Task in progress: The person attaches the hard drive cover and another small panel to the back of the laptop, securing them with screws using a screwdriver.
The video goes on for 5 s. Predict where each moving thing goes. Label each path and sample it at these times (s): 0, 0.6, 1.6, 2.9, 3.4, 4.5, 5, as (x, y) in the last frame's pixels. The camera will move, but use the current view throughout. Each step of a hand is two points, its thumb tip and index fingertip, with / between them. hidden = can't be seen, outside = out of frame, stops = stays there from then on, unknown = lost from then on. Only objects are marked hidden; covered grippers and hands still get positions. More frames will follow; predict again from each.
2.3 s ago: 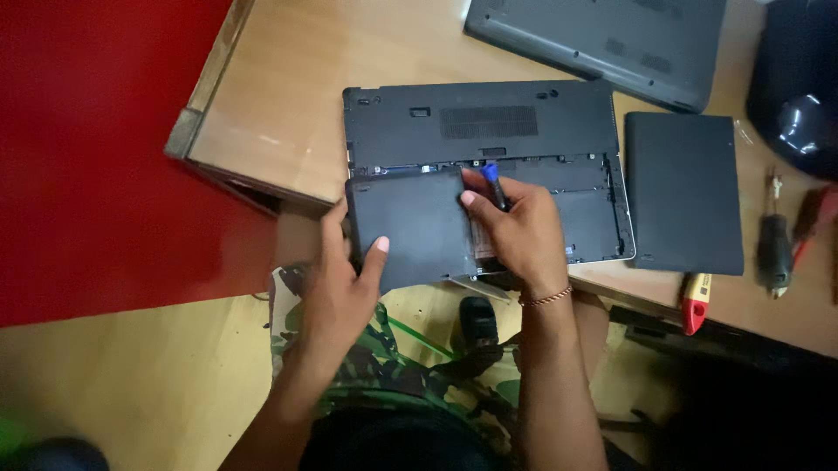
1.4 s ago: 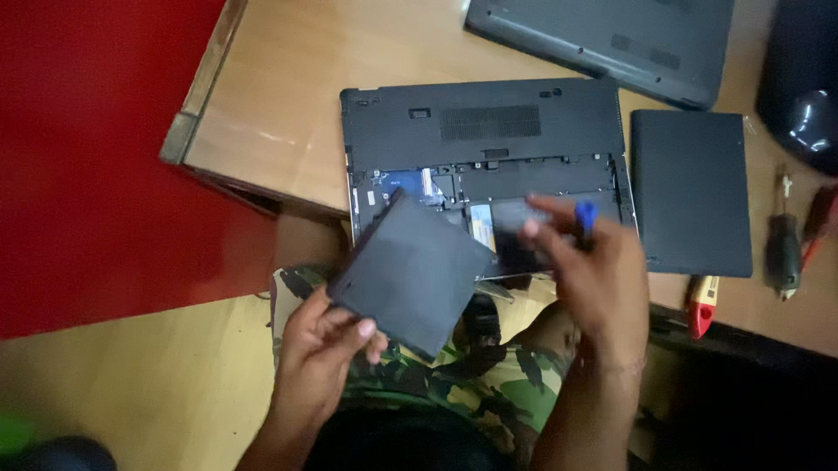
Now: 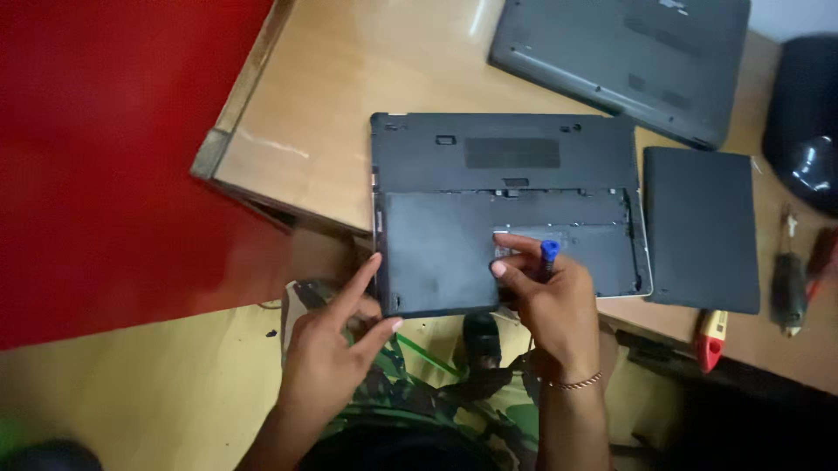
blue-capped black screwdriver: (547, 259) (533, 259) (531, 258) (529, 262) (521, 264) (519, 263) (601, 263)
left hand: (394, 326)/(371, 257) (384, 314)/(370, 251) (387, 294)/(374, 256) (398, 272)/(387, 233) (398, 248)/(412, 207) (432, 256)/(420, 212) (415, 271)/(464, 224)
right hand: (496, 266)/(495, 242) (483, 264)/(485, 239) (480, 264)/(485, 234) (487, 263)/(488, 240) (481, 265)/(483, 239) (486, 270)/(483, 238) (562, 254)/(542, 231)

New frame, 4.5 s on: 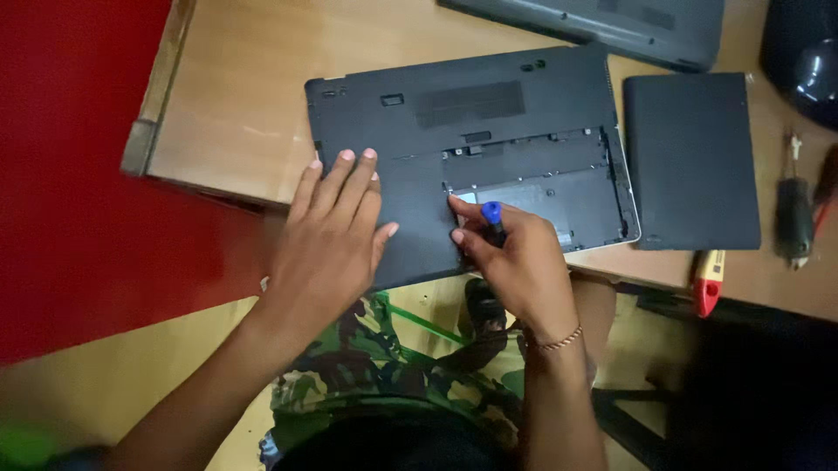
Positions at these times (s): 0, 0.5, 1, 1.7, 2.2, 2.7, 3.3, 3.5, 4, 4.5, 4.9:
blue-capped black screwdriver: (494, 222) (579, 211) (771, 263) (801, 323) (781, 350) (764, 347) (748, 283) (653, 224) (618, 151) (604, 147) (605, 145)
left hand: (396, 227)/(377, 179) (382, 245)/(427, 187) (395, 247)/(415, 196) (382, 240)/(401, 195) (383, 238)/(402, 194) (388, 238)/(405, 195) (397, 241)/(415, 189) (412, 240)/(414, 190) stops
right hand: (458, 235)/(452, 200) (535, 207)/(512, 184) outside outside/(800, 274) (834, 354)/(780, 312) (803, 345)/(749, 308) (801, 293)/(750, 263) (662, 214)/(649, 203) (612, 128)/(604, 144) (602, 127)/(597, 141) (610, 121)/(602, 134)

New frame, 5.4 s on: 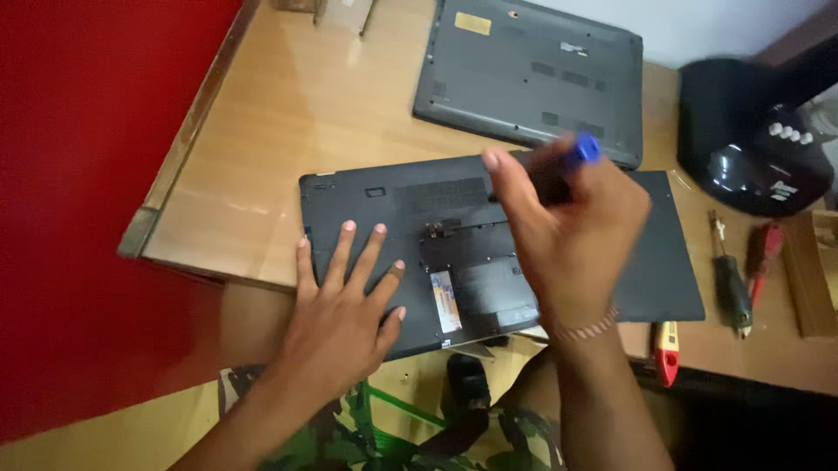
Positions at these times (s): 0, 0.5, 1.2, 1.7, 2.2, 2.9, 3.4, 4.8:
blue-capped black screwdriver: (543, 173) (494, 154) (498, 165) (497, 166) (502, 162) (464, 175) (479, 163) (506, 152)
left hand: (403, 310)/(401, 266) (398, 313)/(398, 269) (399, 311)/(398, 267) (401, 310)/(399, 266) (433, 249)/(436, 218) (424, 228)/(442, 227) (435, 233)/(443, 227) (437, 234)/(445, 229)
right hand: (490, 145)/(511, 182) (453, 177)/(467, 161) (483, 179)/(471, 160) (432, 156)/(466, 171) (440, 148)/(483, 189) (412, 201)/(432, 190) (423, 175)/(445, 165) (475, 159)/(513, 130)

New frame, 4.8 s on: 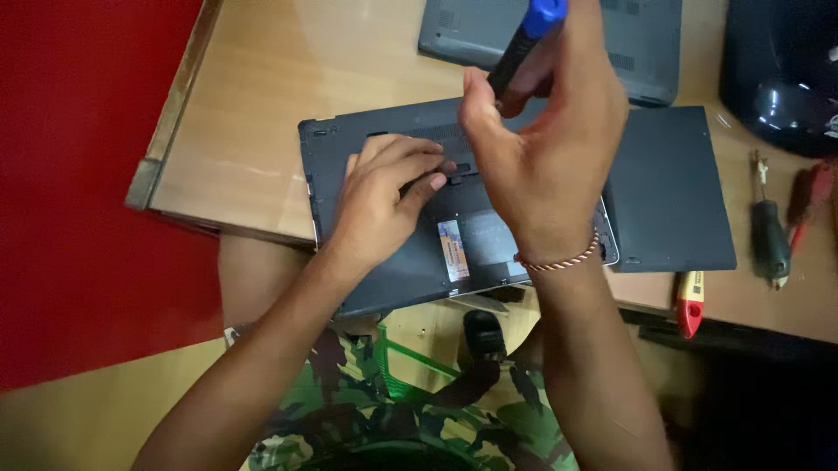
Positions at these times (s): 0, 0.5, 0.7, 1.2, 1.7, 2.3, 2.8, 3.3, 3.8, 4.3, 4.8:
blue-capped black screwdriver: (511, 60) (458, 82) (483, 127) (513, 77) (528, 139) (487, 88) (472, 84) (506, 92) (506, 64) (494, 107) (463, 78)
left hand: (442, 174)/(451, 169) (426, 167)/(441, 184) (435, 180)/(447, 186) (445, 182)/(453, 155) (441, 175)/(455, 178) (446, 173)/(451, 177) (439, 172)/(451, 178) (442, 168)/(459, 174) (458, 180)/(457, 158) (446, 179)/(460, 166) (447, 175)/(453, 175)
right hand: (476, 74)/(517, 29) (457, 121)/(450, 35) (464, 114)/(437, 120) (457, 88)/(507, 122) (490, 157)/(456, 88) (429, 115)/(442, 88) (438, 110)/(460, 121) (474, 127)/(465, 47) (440, 68)/(514, 99) (464, 139)/(432, 104) (388, 108)/(443, 104)

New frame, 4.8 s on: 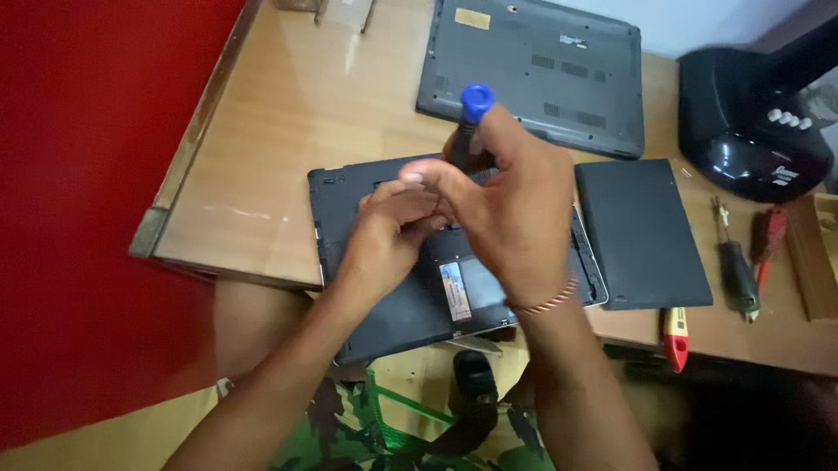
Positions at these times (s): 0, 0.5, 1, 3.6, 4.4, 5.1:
small black hard drive cover: (407, 306) (407, 306) (407, 306) (407, 306) (393, 273) (389, 269)
blue-capped black screwdriver: (463, 137) (502, 134) (546, 158) hidden (357, 302) (356, 299)
black laptop with open battery bay: (452, 249) (452, 249) (452, 249) (427, 239) (430, 233) (435, 238)
left hand: (441, 217)/(448, 218) (440, 218)/(457, 210) (408, 188)/(435, 188) (336, 330)/(328, 358) (335, 294)/(342, 333) (311, 292)/(324, 322)
right hand: (398, 162)/(446, 159) (452, 147)/(509, 167) (502, 174)/(517, 160) (430, 210)/(423, 167) (373, 305)/(345, 263) (369, 304)/(347, 262)

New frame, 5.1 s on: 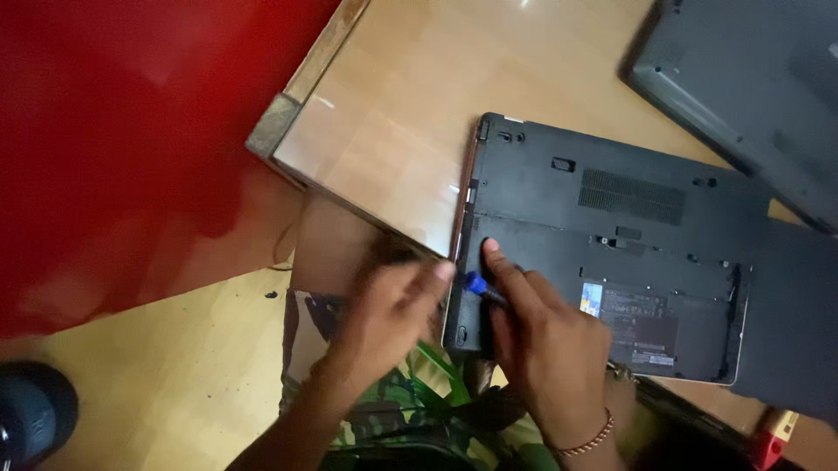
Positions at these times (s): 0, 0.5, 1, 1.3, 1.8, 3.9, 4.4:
small black hard drive cover: (530, 268) (518, 272) (518, 298) stops
blue-capped black screwdriver: (487, 292) (499, 286) (551, 302) (543, 357) (620, 437) outside outside
black laptop with open battery bay: (605, 255) (605, 255) (605, 255) (605, 255) (614, 270) (569, 246) (576, 260)
flat black rectangular battery panel: (791, 314) (791, 314) (791, 314) (791, 314) (791, 314) (791, 314) outside
left hand: (444, 269)/(441, 302) (461, 240)/(508, 193) (456, 231)/(508, 187) (450, 197)/(496, 167) (461, 331)/(456, 355) (343, 315)/(384, 300) (332, 326)/(345, 326)
right hand: (499, 302)/(490, 245) (510, 311)/(487, 250) (533, 312)/(522, 253) (523, 365)/(516, 302) (592, 432)/(585, 391) outside/(799, 450) (824, 388)/(817, 412)

